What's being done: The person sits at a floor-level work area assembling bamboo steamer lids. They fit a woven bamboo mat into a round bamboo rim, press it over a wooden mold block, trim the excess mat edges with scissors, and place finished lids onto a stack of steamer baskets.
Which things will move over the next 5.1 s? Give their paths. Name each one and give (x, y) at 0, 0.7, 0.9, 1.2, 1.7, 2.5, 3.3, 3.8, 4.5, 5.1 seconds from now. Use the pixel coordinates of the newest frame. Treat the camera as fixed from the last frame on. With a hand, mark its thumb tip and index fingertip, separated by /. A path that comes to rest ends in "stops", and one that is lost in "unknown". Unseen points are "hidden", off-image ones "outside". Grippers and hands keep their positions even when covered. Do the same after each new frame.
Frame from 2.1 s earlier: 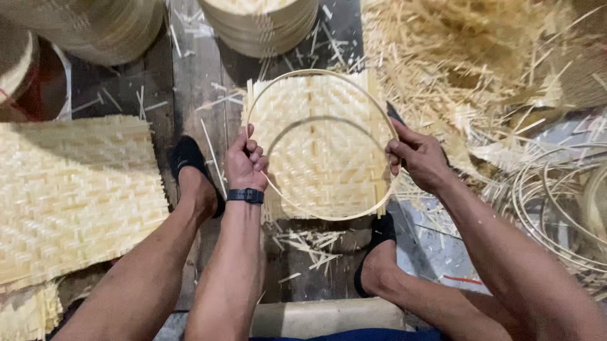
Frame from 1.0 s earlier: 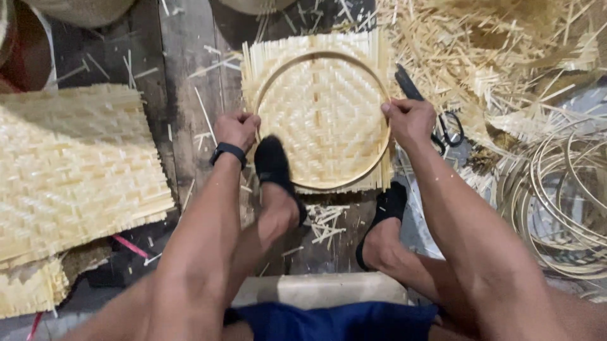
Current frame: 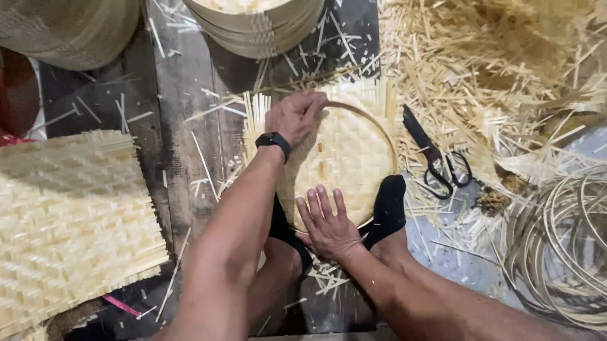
round bamboo rim: (337, 170) (330, 177) (326, 173) (322, 177) (302, 132) (324, 157) (328, 191) (318, 187) (321, 181) (324, 188)
woven bamboo mat: (330, 163) (332, 172) (327, 169) (322, 174) (303, 129) (323, 159) (327, 191) (317, 187) (320, 181) (323, 188)
round wooden mold block: hidden hidden hidden hidden hidden (325, 195) (331, 192) (321, 188) (323, 182) (326, 187)
large black scissors: (433, 156) (433, 156) (433, 156) (433, 156) (433, 156) (433, 156) (415, 165) (417, 178) (390, 156) (398, 159)
left hand: (324, 102)/(324, 96) (321, 105)/(313, 117) (318, 102)/(310, 111) (274, 118)/(273, 131) (203, 108)/(209, 120) (210, 162)/(226, 148) (361, 161)/(306, 152) (359, 185)/(338, 152) (357, 197)/(343, 158) (347, 221)/(364, 179)
right hand: (299, 235)/(300, 198) (347, 100)/(346, 105) (368, 109)/(367, 131) (364, 115)/(368, 130) (473, 74)/(475, 66) (425, 174)/(409, 156) (426, 188)/(439, 175) (415, 196)/(438, 192) (403, 180)/(421, 173) (417, 174)/(431, 164)

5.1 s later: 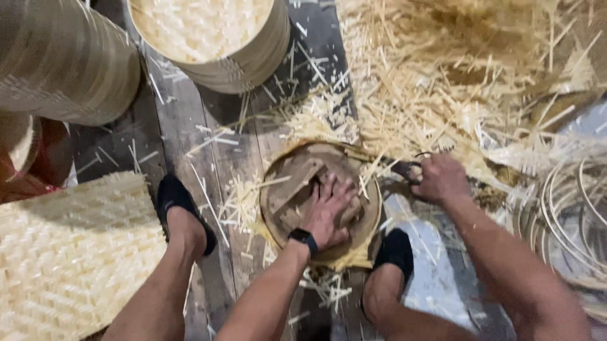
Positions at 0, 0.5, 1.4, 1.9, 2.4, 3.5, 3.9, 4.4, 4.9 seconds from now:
large black scissors: (395, 166) (385, 165) (400, 158) (393, 165) (391, 163) (367, 157) (367, 158) (365, 157) (361, 159)
left hand: (346, 233)/(356, 190) (365, 209)/(325, 185) (328, 234)/(336, 204) (361, 212)/(314, 169) (350, 231)/(337, 178) (361, 221)/(325, 188) (358, 237)/(330, 193) (332, 238)/(336, 206) (316, 265)/(336, 219)
right hand: (415, 179)/(429, 167) (404, 185)/(422, 166) (422, 173)/(438, 156) (411, 186)/(425, 170) (407, 179)/(423, 167) (397, 168)/(399, 155) (388, 178)/(410, 164) (387, 173)/(403, 155) (380, 171)/(394, 147)

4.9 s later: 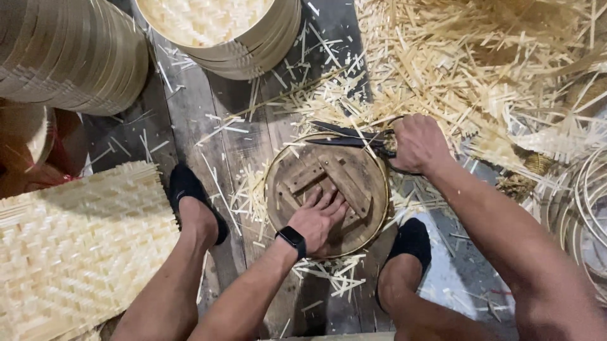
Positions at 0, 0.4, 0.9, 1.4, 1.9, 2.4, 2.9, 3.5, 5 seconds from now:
round bamboo rim: (326, 195) (321, 194) (320, 195) (323, 218) (314, 219) (320, 220) (323, 213) (319, 193) outside
woven bamboo mat: (326, 195) (321, 194) (320, 195) (323, 218) (314, 219) (320, 220) (323, 213) (319, 193) outside
round wooden mold block: (326, 195) (322, 194) (321, 196) (325, 218) (319, 219) (324, 223) (324, 212) (321, 191) (440, 186)
large black scissors: (370, 141) (409, 135) (421, 151) (363, 156) (436, 128) (443, 132) stops
left hand: (323, 249)/(344, 204) (359, 186)/(319, 158) (337, 228)/(352, 181) (326, 257)/(349, 255) (326, 154)/(324, 149) (337, 159)/(328, 159) (275, 178)/(272, 182) (290, 240)/(284, 236) (256, 81)/(269, 67)
right hand: (391, 154)/(406, 128) (427, 159)/(446, 150) (443, 177)/(453, 168) (389, 160)/(401, 150) (429, 167)/(449, 148) (373, 200)/(379, 205) (380, 203)/(382, 201) (378, 207)/(381, 209) (470, 211)/(446, 186)

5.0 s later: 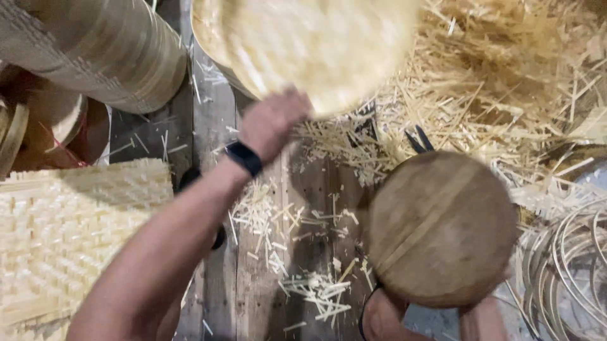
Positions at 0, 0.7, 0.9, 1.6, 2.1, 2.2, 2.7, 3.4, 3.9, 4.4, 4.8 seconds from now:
round bamboo rim: (318, 38) (256, 14) (259, 22) (248, 30) stops
woven bamboo mat: (318, 38) (256, 16) (259, 24) (249, 32) stops
round wooden mold block: (442, 229) (375, 244) (379, 244) (325, 230) (313, 209) stops
woven bamboo mat: (71, 242) (71, 242) (71, 242) (71, 242) (71, 242) (83, 233) (75, 224) (341, 231) (327, 211) (329, 206) (349, 219)
left hand: (294, 108)/(308, 99) (261, 73)/(275, 74) (263, 75)/(274, 78) (297, 204)/(313, 184) (167, 216)/(150, 189) (164, 260)/(147, 228) (108, 245)/(106, 250) (379, 323)/(364, 290) (272, 214)/(255, 218) (278, 210)/(263, 207) (332, 258)/(330, 260)
right hand: (467, 257)/(445, 232) (427, 241)/(414, 227) (432, 241)/(414, 227) (414, 219)/(391, 212) (382, 247)/(373, 264) (383, 250)/(380, 261) (382, 255)/(377, 262) (429, 221)/(409, 217) (389, 219)/(399, 213) (327, 242)/(330, 212) (328, 243)/(329, 212)

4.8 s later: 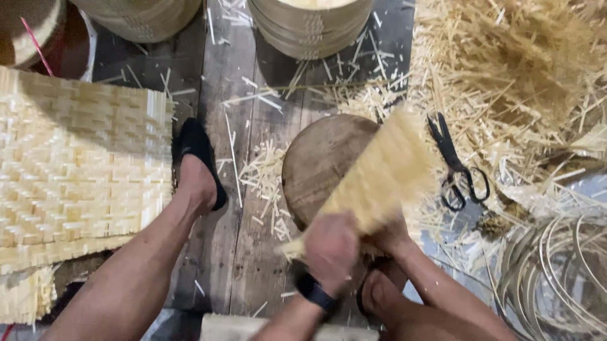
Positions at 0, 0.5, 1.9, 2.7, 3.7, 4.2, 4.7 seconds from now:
woven bamboo mat: (372, 185) (332, 171) (343, 173) (343, 173) (343, 173) (367, 152) (367, 161)
round bamboo rim: hidden hidden (390, 171) (333, 161) (337, 168) (362, 168) (358, 174)
left hand: (351, 222)/(348, 224) (279, 168)/(259, 157) (274, 147)/(293, 150) (267, 156)/(262, 149) (277, 163)/(271, 157) (367, 114)/(372, 98) (370, 108)/(363, 108)
right hand: (344, 207)/(349, 176) (442, 201)/(462, 184) (512, 172)/(509, 134) (394, 166)/(400, 148) (404, 178)/(410, 176) (324, 223)/(332, 185) (384, 114)/(382, 122)

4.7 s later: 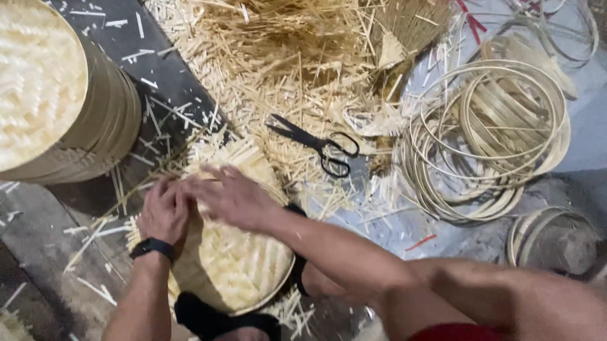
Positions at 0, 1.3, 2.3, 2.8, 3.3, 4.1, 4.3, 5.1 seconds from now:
round wooden mold block: hidden hidden (229, 240) (231, 242) (227, 243) (232, 252) (231, 249) (234, 247)
large black scissors: (317, 144) (317, 144) (317, 144) (313, 152) (270, 177) (280, 173) (268, 179) (257, 177)
woven bamboo mat: (226, 232) (204, 208) (230, 236) (233, 240) (228, 240) (233, 250) stops
round bamboo rim: (230, 246) (204, 209) (230, 237) (232, 240) (228, 241) (233, 250) (232, 248) (235, 246)
left hand: (184, 188)/(184, 186) (82, 247)/(103, 253) (126, 277)/(135, 269) (247, 207)/(192, 222) (263, 223)/(214, 206) (269, 264)/(254, 219) (259, 269)/(256, 227) (279, 253)/(238, 229)
right hand: (193, 193)/(208, 189) (291, 122)/(301, 119) (293, 187)/(283, 196) (330, 175)/(337, 155) (293, 194)/(305, 170) (306, 183)/(313, 167) (297, 185)/(304, 169) (287, 191)/(292, 167)

